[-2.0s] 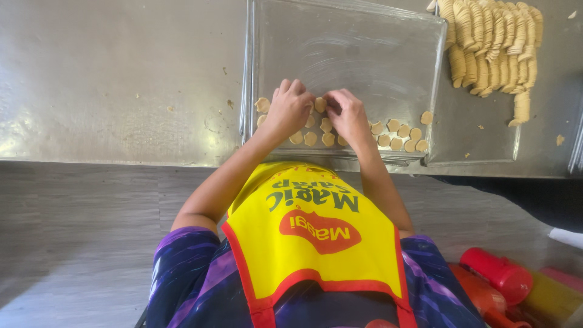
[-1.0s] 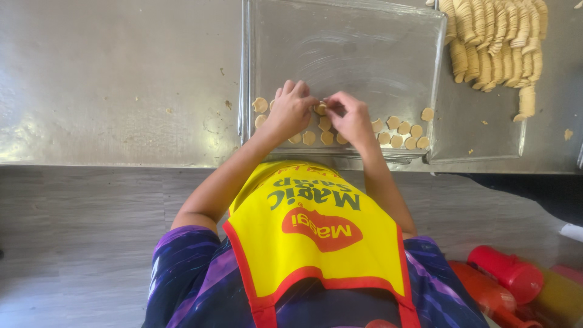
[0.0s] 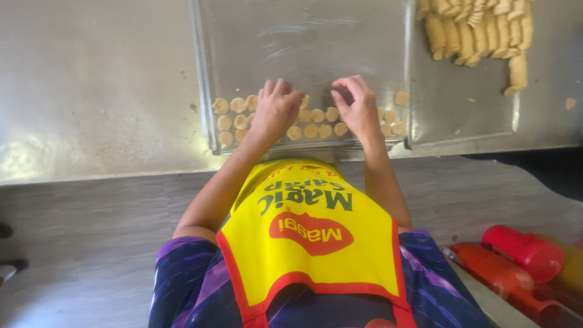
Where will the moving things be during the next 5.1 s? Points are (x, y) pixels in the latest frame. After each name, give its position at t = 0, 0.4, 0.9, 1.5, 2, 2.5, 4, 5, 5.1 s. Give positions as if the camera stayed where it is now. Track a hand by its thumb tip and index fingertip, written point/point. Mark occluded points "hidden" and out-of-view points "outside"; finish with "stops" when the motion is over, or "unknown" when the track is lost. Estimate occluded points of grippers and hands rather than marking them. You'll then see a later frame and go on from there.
stack of dough rounds: (517, 74) (517, 74) (498, 52) (410, 70) (266, 95) (231, 105) (265, 89) (276, 93) (263, 100)
left hand: (297, 101)/(300, 98) (295, 96)/(297, 89) (312, 94)/(315, 85) (346, 84)/(347, 60) (278, 92)/(278, 83) (252, 103)/(260, 98) (276, 98)/(271, 86) (282, 103)/(284, 97) (282, 104)/(284, 98)
right hand: (333, 92)/(335, 85) (464, 82)/(484, 73) (469, 61)/(493, 57) (400, 66)/(399, 58) (286, 94)/(282, 83) (273, 102)/(274, 93) (301, 94)/(300, 82) (301, 98)/(303, 93) (296, 104)/(295, 95)

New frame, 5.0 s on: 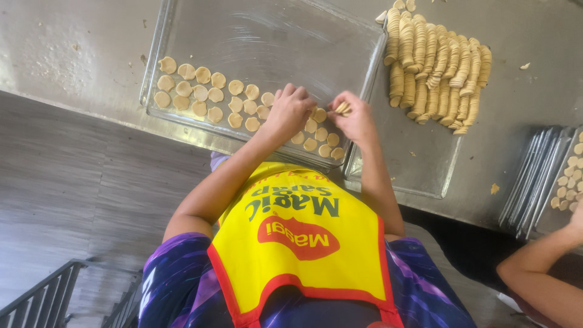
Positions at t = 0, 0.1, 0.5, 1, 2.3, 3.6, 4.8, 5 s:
stack of dough rounds: (343, 108) (329, 111) (354, 104) (353, 98) (289, 80) (324, 83) (307, 104) (304, 110)
left hand: (308, 111)/(313, 105) (308, 112)/(312, 107) (310, 104)/(308, 101) (316, 110)/(323, 99) (267, 80)/(272, 80) (271, 94)/(275, 89) (296, 116)/(296, 102) (293, 115)/(292, 106)
right hand: (329, 112)/(334, 108) (323, 116)/(326, 108) (346, 104)/(354, 104) (351, 96)/(362, 95) (285, 79)/(296, 75) (308, 75)/(317, 78) (309, 111)/(307, 96) (310, 110)/(310, 101)

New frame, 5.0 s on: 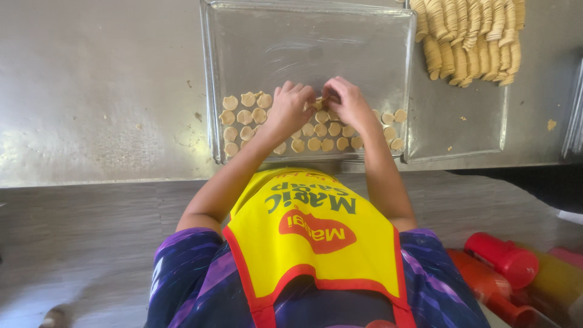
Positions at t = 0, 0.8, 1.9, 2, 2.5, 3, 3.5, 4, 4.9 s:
stack of dough rounds: (323, 103) (332, 95) (316, 94) (321, 91) (318, 92) (334, 94) hidden hidden hidden
stack of dough rounds: (471, 63) (471, 63) (471, 63) (471, 63) (471, 63) (471, 63) (471, 63) (471, 63) (433, 36)
left hand: (314, 110)/(311, 102) (290, 98)/(297, 89) (283, 83)/(281, 83) (281, 84)/(279, 83) (300, 89)/(298, 87) (296, 83)/(295, 82) (346, 87)/(348, 79) (328, 86)/(328, 77) (310, 92)/(313, 85)
right hand: (329, 102)/(327, 93) (334, 93)/(333, 83) (322, 99)/(302, 96) (325, 99)/(308, 95) (325, 93)/(319, 83) (331, 91)/(327, 82) (367, 80)/(365, 63) (421, 81)/(431, 70) (390, 80)/(401, 53)

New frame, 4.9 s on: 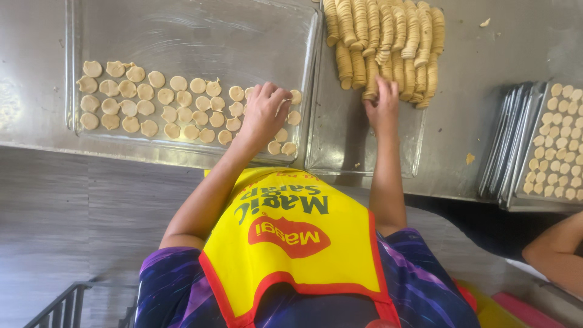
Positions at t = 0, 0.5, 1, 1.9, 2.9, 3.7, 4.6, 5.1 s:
stack of dough rounds: (385, 76) (373, 86) (321, 109) (134, 87) (226, 87) (223, 99) (238, 95) (216, 95)
left hand: (286, 104)/(288, 97) (285, 102)/(286, 98) (306, 96)/(307, 86) (175, 77)/(172, 74) (243, 84)/(243, 82) (244, 101)/(242, 97) (245, 96)/(239, 88) (244, 96)/(246, 89)
right hand: (367, 100)/(378, 76) (370, 98)/(380, 77) (355, 110)/(344, 85) (190, 86)/(189, 77) (273, 84)/(268, 82) (262, 101)/(268, 97) (274, 92)/(277, 88) (265, 97)/(265, 87)

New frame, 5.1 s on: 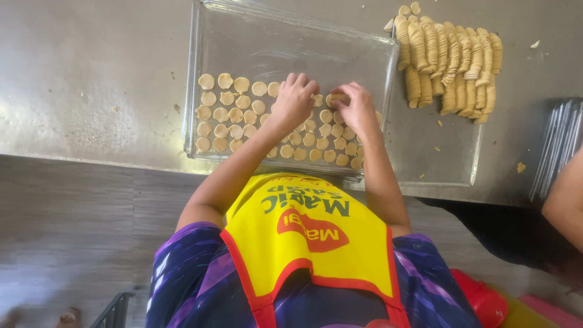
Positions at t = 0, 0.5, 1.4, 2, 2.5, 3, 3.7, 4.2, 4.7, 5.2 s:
stack of dough rounds: (338, 99) (337, 100) (348, 99) (354, 65) (349, 66) (356, 56) hidden hidden hidden hidden
stack of dough rounds: (425, 89) (425, 89) (425, 89) (425, 89) (425, 89) (425, 89) (427, 76) (421, 86) (334, 61) (152, 46)
left hand: (311, 100)/(315, 94) (318, 104)/(319, 95) (333, 106)/(338, 98) (344, 93)/(348, 82) (341, 73)/(344, 60) (343, 76)/(346, 66) (328, 78)/(333, 72) (307, 82)/(310, 76) (298, 88)/(301, 82) (224, 92)/(225, 87)
right hand: (334, 101)/(334, 92) (332, 101)/(334, 93) (350, 97)/(351, 91) (355, 68)/(353, 52) (350, 69)/(355, 59) (359, 52)/(364, 45) (403, 102)/(406, 71) (402, 107)/(412, 78) (374, 74)/(359, 55) (236, 65)/(233, 57)

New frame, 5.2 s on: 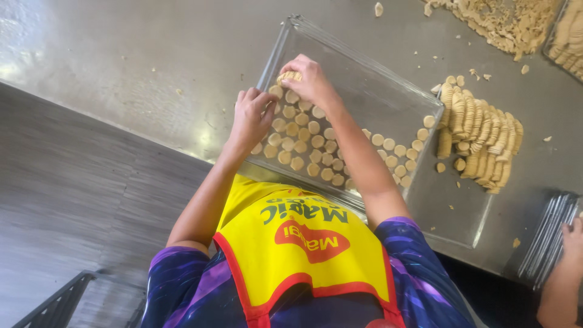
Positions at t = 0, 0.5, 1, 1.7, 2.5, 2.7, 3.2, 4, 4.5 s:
stack of dough rounds: (290, 77) (336, 91) (364, 105) (361, 106) (376, 110) (360, 109) (361, 107) (356, 100) (375, 108)
left hand: (273, 104)/(275, 99) (303, 91)/(308, 85) (330, 93)/(334, 88) (349, 98)/(346, 93) (324, 99)/(325, 98) (334, 101)/(336, 102) (344, 104)/(352, 97) (329, 93)/(338, 90) (344, 107)/(346, 99)
right hand: (285, 79)/(284, 71) (326, 93)/(328, 87) (351, 106)/(356, 101) (361, 105)/(364, 100) (369, 112)/(369, 103) (353, 114)/(353, 105) (352, 108)/(357, 100) (351, 102)/(350, 94) (364, 109)/(366, 101)

